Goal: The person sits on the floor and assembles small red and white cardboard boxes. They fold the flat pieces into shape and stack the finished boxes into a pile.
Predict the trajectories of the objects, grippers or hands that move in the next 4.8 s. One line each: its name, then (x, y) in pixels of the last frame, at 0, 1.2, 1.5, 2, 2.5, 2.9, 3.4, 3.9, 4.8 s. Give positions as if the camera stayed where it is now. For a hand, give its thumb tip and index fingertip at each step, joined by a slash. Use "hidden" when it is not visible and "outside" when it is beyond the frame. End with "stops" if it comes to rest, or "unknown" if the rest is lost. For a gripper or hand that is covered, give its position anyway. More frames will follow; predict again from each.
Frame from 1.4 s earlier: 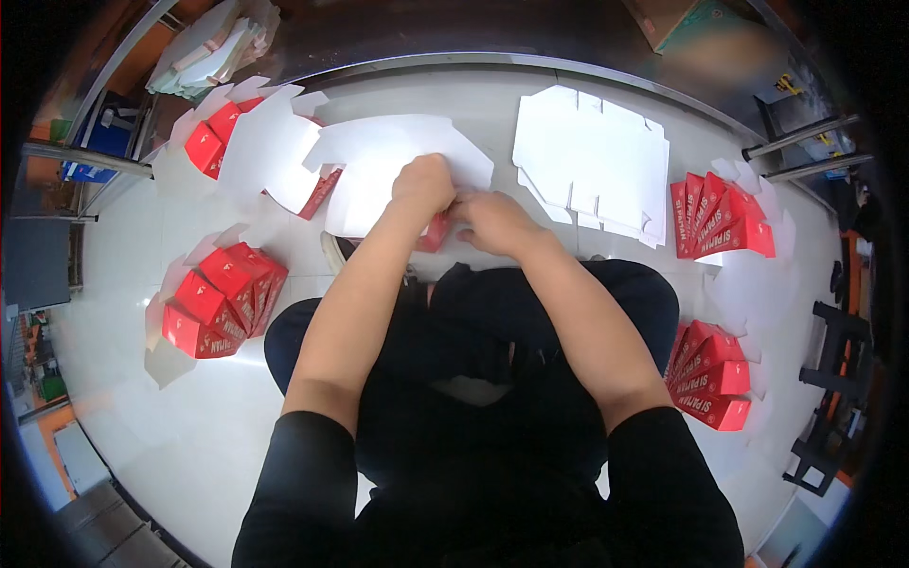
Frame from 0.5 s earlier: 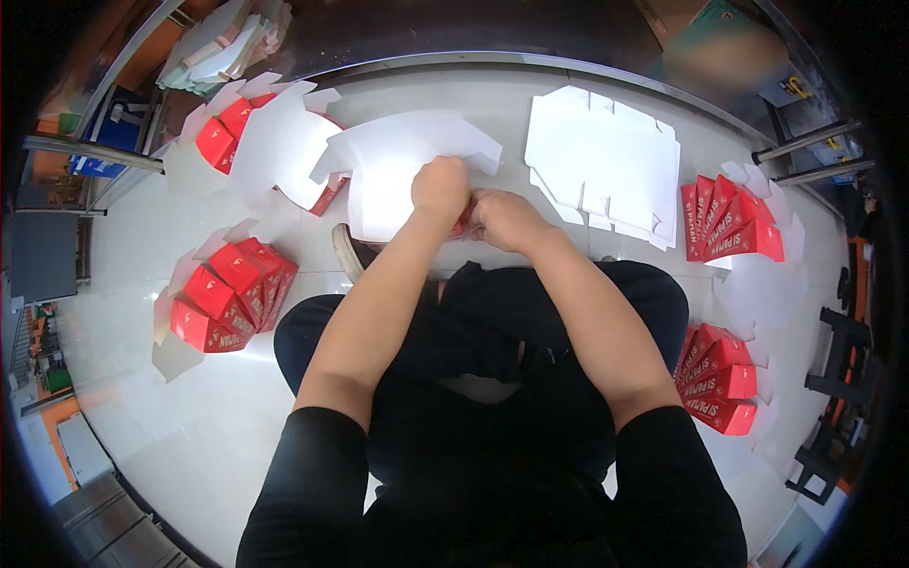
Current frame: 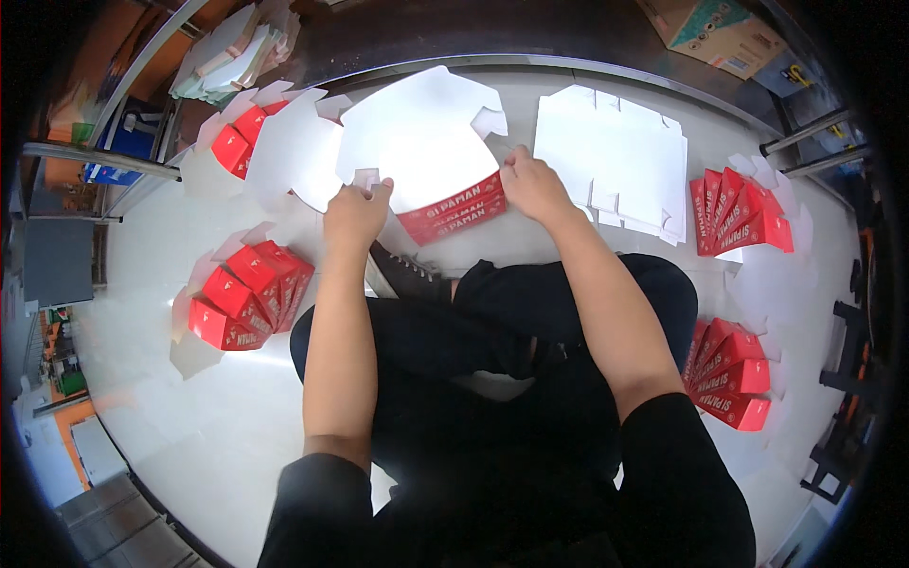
nested stack of red and white boxes: (430, 163) (458, 166) (460, 164) (452, 161) (456, 165) (447, 172) (454, 167) (451, 170) (467, 222)
left hand: (387, 185)/(364, 200) (406, 186)/(401, 192) (382, 180)/(349, 190) (382, 168)/(370, 164) (381, 167)/(361, 160) (376, 179)/(359, 157) (371, 140)/(365, 147) (373, 145)/(365, 145) (252, 163)/(240, 162)
right hand: (504, 163)/(512, 160) (520, 180)/(520, 134) (527, 182)/(520, 136) (520, 182)/(510, 135) (525, 182)/(511, 136) (518, 186)/(502, 144) (517, 185)/(505, 138) (521, 187)/(510, 137) (514, 165)/(522, 150)

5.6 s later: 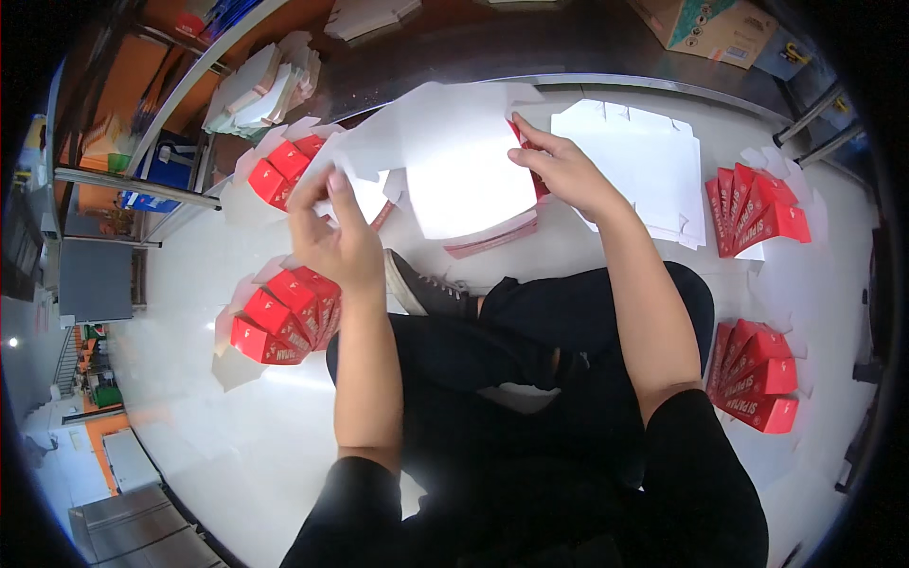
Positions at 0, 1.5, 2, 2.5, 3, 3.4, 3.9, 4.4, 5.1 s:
nested stack of red and white boxes: (491, 239) (491, 239) (491, 239) (466, 244) (470, 244) (477, 242) (473, 241) (472, 242) (464, 244)
red and white cardboard box: (457, 168) (460, 175) (441, 181) (424, 190) (425, 196) (432, 202) (434, 198) (438, 200) (452, 191)
left hand: (340, 177)/(330, 171) (430, 212)/(419, 204) (410, 212)/(402, 206) (464, 180)/(441, 182) (469, 191)/(453, 193) (472, 187)/(455, 194) (467, 185)/(461, 187) (476, 195)/(469, 198) (420, 231)/(397, 223)
right hand: (512, 154)/(518, 122) (518, 163)/(517, 151) (515, 188)/(509, 169) (487, 220)/(486, 201) (490, 224)/(487, 191) (494, 223)/(490, 194) (491, 227)/(503, 179) (496, 229)/(498, 200) (511, 201)/(507, 181)

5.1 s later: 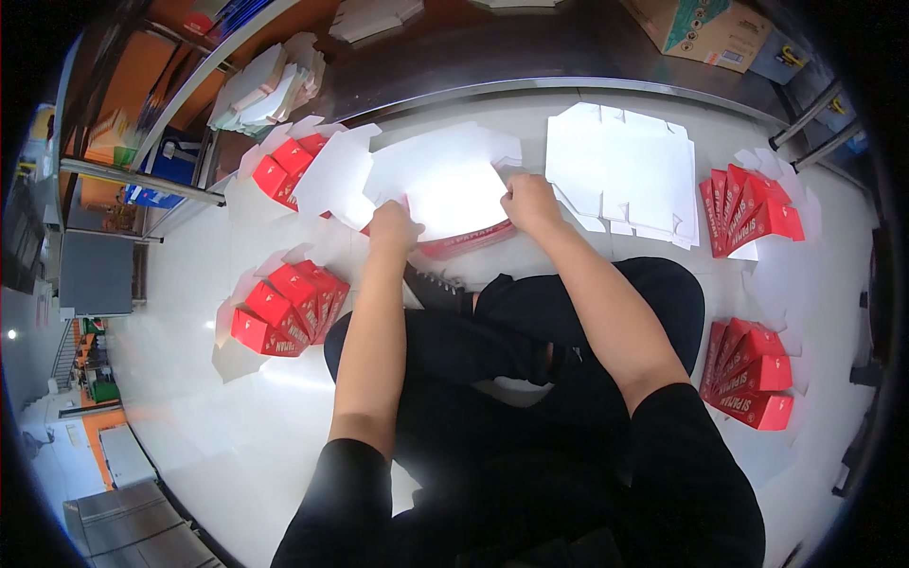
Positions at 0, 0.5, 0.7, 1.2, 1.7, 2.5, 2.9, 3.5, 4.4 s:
nested stack of red and white boxes: (463, 241) (494, 237) (486, 238) (486, 238) (486, 238) (486, 238) (486, 238) (486, 238) (478, 241)
red and white cardboard box: (452, 189) (479, 182) (473, 195) (473, 195) (473, 195) hidden hidden hidden hidden
red and white cardboard box: (341, 180) (341, 180) (340, 181) (281, 139) (475, 137) (466, 165) (452, 173) (431, 189) (408, 201)
left hand: (420, 228)/(399, 221) (402, 207)/(385, 207) (373, 223)/(357, 206) (338, 186)/(332, 178) (433, 186)/(420, 175) (450, 193)/(441, 190) (432, 192)/(428, 183) (412, 183)/(398, 177) (478, 179)/(477, 174)
right hand: (509, 200)/(505, 181) (536, 198)/(538, 178) (529, 196)/(536, 181) (511, 188)/(519, 179) (553, 121)/(553, 112) (558, 145)/(551, 143) (545, 150)/(536, 152) (517, 192)/(522, 192) (501, 251)/(490, 225)

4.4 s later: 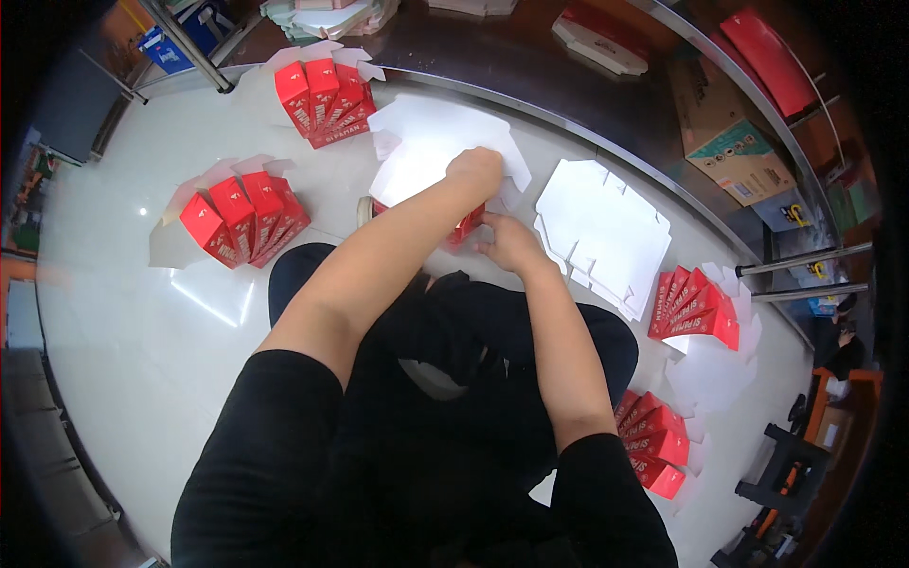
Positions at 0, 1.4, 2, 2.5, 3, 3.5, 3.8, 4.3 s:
red and white cardboard box: (433, 163) (436, 158) (451, 161) (461, 168) (472, 178) (474, 182) (477, 194) (467, 187)
left hand: (486, 179)/(485, 174) (482, 172)/(472, 165) (465, 215)/(451, 211) (464, 198)/(449, 196) (426, 167)/(416, 166) (423, 180)/(416, 183) (423, 185)/(422, 188) (343, 160)/(326, 152)
right hand: (476, 250)/(476, 223) (473, 240)/(476, 215) (471, 228)/(471, 216) (484, 226)/(488, 225) (516, 193)/(521, 202) (516, 204)/(521, 207) (521, 208)/(526, 207) (546, 186)/(556, 209)

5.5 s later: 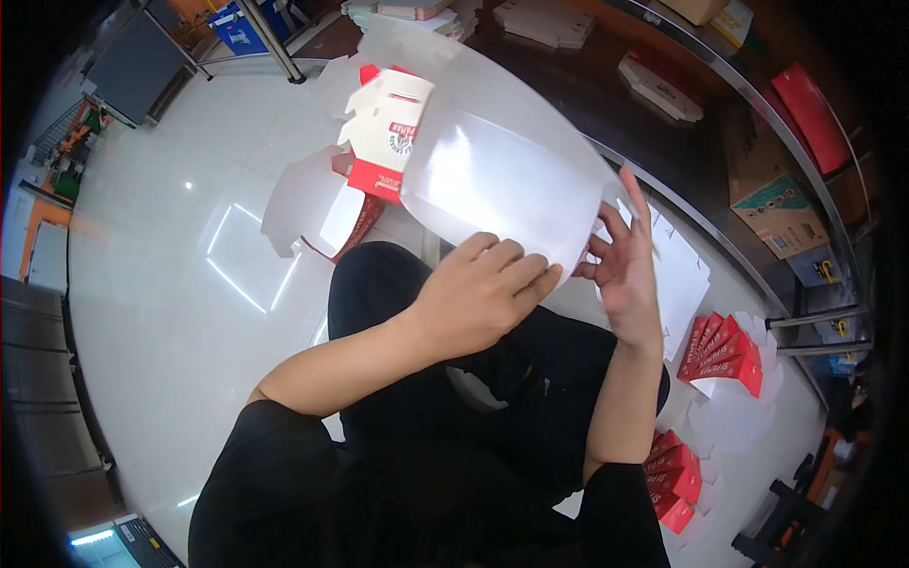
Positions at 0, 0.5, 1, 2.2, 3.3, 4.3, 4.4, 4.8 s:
nested stack of red and white boxes: (519, 263) (519, 263) (519, 263) (519, 263) (519, 263) (519, 263) (519, 263) (533, 276)
red and white cardboard box: (500, 170) (725, 176) (716, 182) (558, 206) (572, 218) (534, 214) (528, 214) (511, 218)
left hand: (526, 294)/(553, 274) (478, 170)/(476, 134) (477, 178)/(473, 165) (493, 178)/(479, 164) (509, 221)/(512, 213) (490, 213)/(484, 204) (483, 209)/(477, 201) (564, 229)/(541, 226)
right hand: (586, 263)/(608, 177) (731, 234)/(744, 223) (720, 229)/(725, 218) (606, 209)/(606, 216) (626, 219)/(628, 219) (582, 238)/(585, 226) (576, 241)/(579, 230) (562, 243)/(567, 237)

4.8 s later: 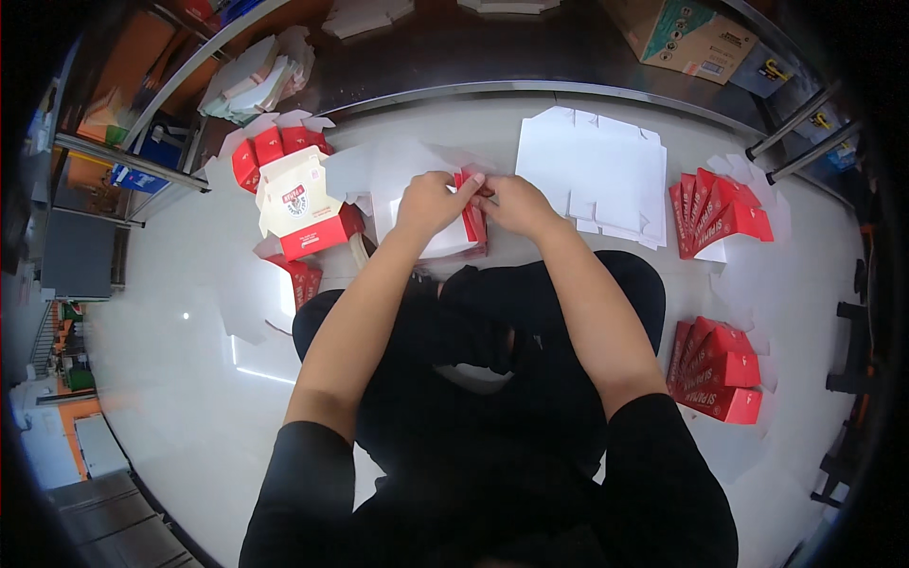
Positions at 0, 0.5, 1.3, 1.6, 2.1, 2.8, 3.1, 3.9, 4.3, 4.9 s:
nested stack of red and white boxes: (454, 251) (457, 247) (455, 248) (458, 247) (467, 244) (412, 253) (411, 254) (454, 248) stops
red and white cardboard box: (419, 206) (423, 189) (420, 189) (420, 190) (422, 186) (422, 184) (426, 187) (435, 186) stops
red box with cream printed lid: (303, 206) (303, 206) (303, 206) (303, 206) (303, 206) (303, 206) (303, 206) (303, 206) (306, 202) (267, 248)
left hand: (469, 187)/(450, 196) (469, 180)/(455, 197) (464, 189)/(456, 192) (464, 184)/(457, 180) (469, 184)/(463, 183) (479, 196)/(463, 213) (477, 202)/(463, 215) (339, 201)/(321, 209) (310, 178)/(301, 137) (196, 211)/(199, 213)
right hand: (478, 200)/(481, 190) (482, 203)/(480, 179) (474, 230)/(483, 227) (481, 234)/(484, 233) (481, 232)/(479, 224) (478, 219)/(474, 192) (485, 221)/(480, 191) (517, 195)/(522, 178) (507, 188)/(519, 171) (513, 175)/(523, 156)

